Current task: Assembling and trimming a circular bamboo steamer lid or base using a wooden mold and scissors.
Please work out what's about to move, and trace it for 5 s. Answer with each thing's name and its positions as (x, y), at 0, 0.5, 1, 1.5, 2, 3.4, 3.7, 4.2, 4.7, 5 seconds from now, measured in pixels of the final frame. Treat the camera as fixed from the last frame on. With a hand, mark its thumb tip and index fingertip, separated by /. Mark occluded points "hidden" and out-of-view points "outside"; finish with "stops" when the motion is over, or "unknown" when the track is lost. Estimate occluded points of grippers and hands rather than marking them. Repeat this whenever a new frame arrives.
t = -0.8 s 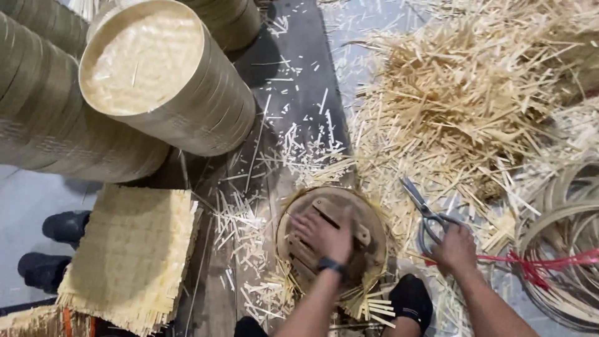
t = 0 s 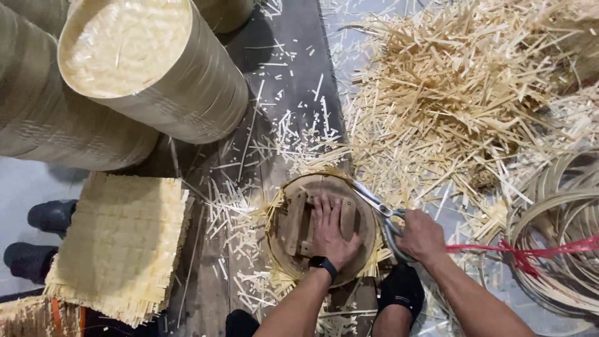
large metal scissors: (386, 213) (389, 218) (393, 208) (396, 204) (388, 202) (388, 206) (382, 211) (380, 207) (384, 207) (363, 202)
round wooden mold: (321, 227) (322, 228) (320, 230) (322, 231) (317, 230) (318, 239) stops
round woven bamboo steamer lid: (322, 230) (323, 231) (321, 232) (323, 234) (318, 233) (319, 240) stops
left hand: (355, 235)/(337, 198) (356, 236)/(338, 198) (353, 250)/(343, 207) (344, 261)/(353, 220) (358, 235)/(315, 214) (331, 287)/(335, 240) (318, 268)/(332, 244) (346, 254)/(317, 211) (332, 270)/(327, 217) (333, 273)/(329, 222)
right hand: (394, 230)/(405, 218) (390, 232)/(401, 229) (402, 217)/(411, 210) (401, 215)/(416, 212) (396, 214)/(410, 202) (384, 217)/(399, 203) (394, 217)/(399, 218) (386, 220)/(396, 214) (393, 216)/(398, 204) (371, 212)/(386, 199)

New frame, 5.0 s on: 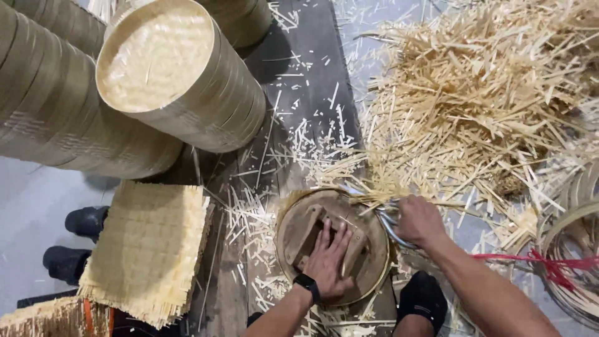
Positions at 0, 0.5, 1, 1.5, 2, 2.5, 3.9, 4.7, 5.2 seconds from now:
large metal scissors: (382, 210) (393, 217) (395, 216) (404, 213) (409, 202) (457, 228) stops
round wooden mold: (332, 245) (329, 250) (333, 247) (336, 244) (338, 248) (341, 258) (351, 247) (351, 230) (377, 233)
round woven bamboo steamer lid: (333, 247) (330, 252) (334, 249) (337, 246) (338, 250) (341, 260) (352, 249) (352, 232) (362, 223)
left hand: (351, 282)/(348, 229) (325, 295)/(352, 247) (370, 260)/(337, 228) (350, 283)/(347, 235) (357, 285)/(352, 238) (365, 198)/(350, 200) (299, 238)/(298, 241) (339, 276)/(336, 271) (342, 250)/(330, 226)
right hand: (390, 221)/(405, 207) (397, 226)/(405, 220) (413, 219)/(418, 219) (408, 223)/(426, 211) (416, 220)/(427, 215) (391, 244)/(391, 246) (404, 256)/(406, 250) (400, 246)/(409, 241) (408, 228)/(375, 210)

